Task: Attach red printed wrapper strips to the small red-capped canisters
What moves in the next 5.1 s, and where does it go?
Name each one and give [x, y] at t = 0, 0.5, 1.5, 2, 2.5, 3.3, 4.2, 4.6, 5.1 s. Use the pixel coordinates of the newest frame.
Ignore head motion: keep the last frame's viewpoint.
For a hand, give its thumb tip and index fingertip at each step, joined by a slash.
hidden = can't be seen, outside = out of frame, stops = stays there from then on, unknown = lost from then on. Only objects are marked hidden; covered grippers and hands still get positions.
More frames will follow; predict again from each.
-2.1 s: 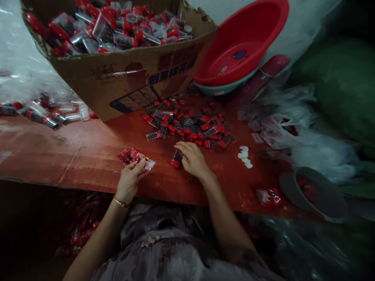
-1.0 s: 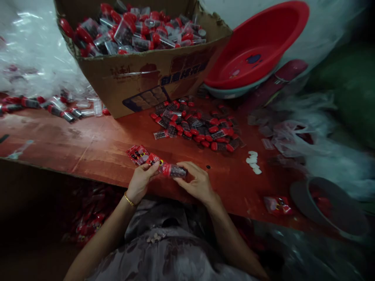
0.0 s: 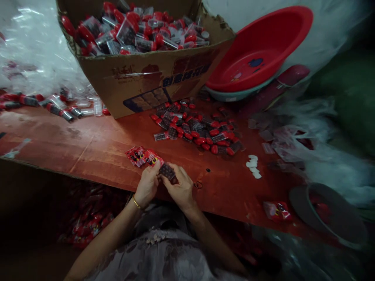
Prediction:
red-capped clear canister: [165, 170] [163, 169] [147, 165] hidden hidden hidden hidden hidden hidden
red printed wrapper sleeve: [154, 160] [152, 159] [145, 163] hidden hidden hidden hidden hidden hidden
red-capped clear canister: hidden hidden hidden hidden hidden hidden [186, 152] [186, 152] [187, 160]
red printed wrapper sleeve: hidden hidden hidden hidden hidden [146, 153] [178, 156] [168, 163] [164, 162]
left hand: [163, 162]/[167, 166] [161, 159]/[162, 157] [158, 166]/[164, 164] unknown
right hand: [166, 173]/[165, 164] [159, 173]/[162, 163] [157, 173]/[157, 176] [185, 140]/[194, 133] [180, 153]/[186, 143] [153, 159]/[153, 156] [182, 160]/[179, 170] [184, 165]/[177, 165] [185, 154]/[183, 150]

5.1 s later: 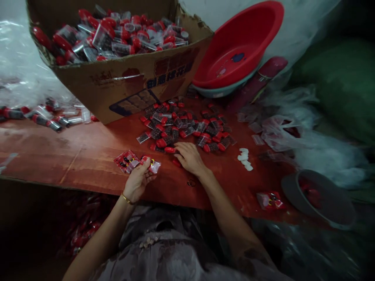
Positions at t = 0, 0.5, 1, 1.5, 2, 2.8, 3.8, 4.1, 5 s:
red-capped clear canister: [177, 160] [178, 176] [172, 181] [172, 175] [161, 173] [123, 159] [63, 155] stops
red printed wrapper sleeve: [151, 165] [154, 168] [153, 172] [153, 168] [148, 163] [120, 156] [60, 157] stops
left hand: [151, 157]/[151, 164] [156, 160]/[156, 167] [157, 163]/[157, 170] [165, 170]/[162, 171] [159, 164]/[162, 167] [126, 156]/[132, 158] [152, 162]/[155, 155] [155, 160]/[156, 153] [150, 155]/[148, 155]
right hand: [175, 154]/[172, 150] [183, 175]/[176, 176] [177, 188]/[170, 178] [173, 182]/[167, 172] [165, 181]/[165, 168] [172, 165]/[171, 159] [154, 163]/[153, 164] [157, 159]/[158, 158] [181, 161]/[176, 151]

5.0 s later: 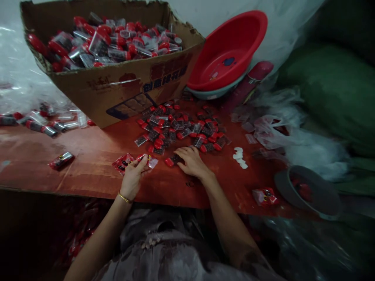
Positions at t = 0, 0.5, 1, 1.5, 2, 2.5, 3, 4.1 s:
red-capped clear canister: [173, 161] [174, 163] [168, 173] [167, 164] [160, 161] [151, 163] [54, 172] [54, 172]
red printed wrapper sleeve: [148, 161] [151, 161] [156, 164] [157, 155] [155, 156] [149, 159] [52, 173] [52, 173]
red-capped clear canister: [190, 163] [190, 163] [190, 163] [190, 163] [190, 163] [190, 163] [186, 160] [177, 158]
left hand: [149, 158]/[147, 158] [151, 157]/[151, 160] [160, 161]/[159, 160] [167, 161]/[163, 160] [169, 163]/[172, 162] [163, 165]/[170, 166] [86, 150]/[101, 150] [153, 161]/[150, 153]
right hand: [179, 162]/[174, 152] [178, 168]/[174, 166] [175, 173]/[171, 176] [174, 165]/[170, 168] [167, 168]/[162, 170] [157, 170]/[163, 172] [184, 161]/[183, 155] [158, 157]/[158, 166]

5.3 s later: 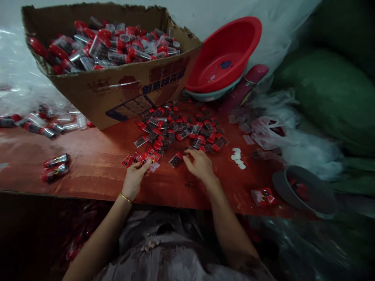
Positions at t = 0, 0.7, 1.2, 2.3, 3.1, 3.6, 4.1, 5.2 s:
red-capped clear canister: [176, 160] [181, 168] [173, 182] [174, 182] [174, 184] [174, 178] [172, 170] [173, 178]
red printed wrapper sleeve: [150, 163] [154, 165] [155, 168] [155, 168] [153, 169] [154, 176] [161, 170] [160, 169]
left hand: [152, 160]/[150, 164] [155, 160]/[153, 166] [160, 163]/[158, 169] [158, 166]/[157, 170] [157, 165]/[157, 171] [160, 173]/[157, 175] [163, 171]/[161, 173] [166, 170]/[162, 172]
right hand: [184, 155]/[184, 156] [182, 170]/[181, 168] [176, 182]/[175, 179] [177, 181]/[176, 180] [177, 186]/[175, 182] [180, 176]/[177, 174] [174, 171]/[173, 169] [180, 174]/[179, 175]

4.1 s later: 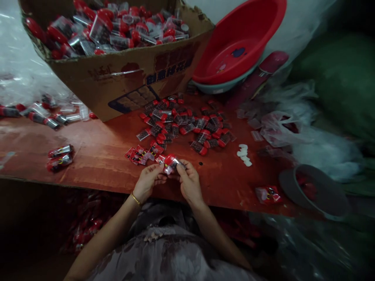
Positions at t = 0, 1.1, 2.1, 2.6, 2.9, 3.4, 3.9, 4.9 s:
red-capped clear canister: [175, 164] [176, 172] [180, 177] [179, 182] [181, 180] [182, 181] [180, 182] [172, 172]
right hand: [177, 165]/[176, 163] [184, 168]/[182, 169] [186, 174]/[184, 176] [185, 178]/[184, 180] [186, 177]/[185, 178] [188, 176]/[185, 178] [188, 176]/[185, 179] [179, 172]/[174, 177]

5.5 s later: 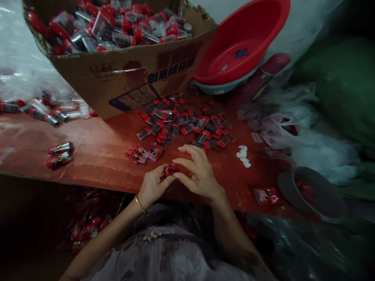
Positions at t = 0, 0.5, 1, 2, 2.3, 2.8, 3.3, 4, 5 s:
red-capped clear canister: [171, 170] [174, 176] [172, 171] [169, 170] [156, 163] [83, 144] [80, 143] stops
red printed wrapper sleeve: [169, 169] [172, 160] [166, 159] [162, 159] [154, 160] [84, 141] stops
red printed wrapper sleeve: [155, 151] [155, 151] [155, 151] [155, 151] [155, 151] [155, 151] [174, 161] [173, 152] [148, 155]
left hand: [175, 177]/[175, 169] [174, 169]/[175, 169] [173, 168]/[175, 167] [170, 163]/[174, 164] [164, 166]/[168, 167] [93, 147]/[81, 145] [175, 163]/[165, 158] [171, 157]/[172, 156] [153, 154]/[152, 158]
right hand: [177, 172]/[175, 163] [190, 163]/[184, 160] [178, 177]/[176, 183] [171, 178]/[169, 176] [163, 174]/[165, 180] [166, 148]/[163, 136] [183, 157]/[175, 148] [175, 160]/[169, 159] [172, 157]/[171, 148]

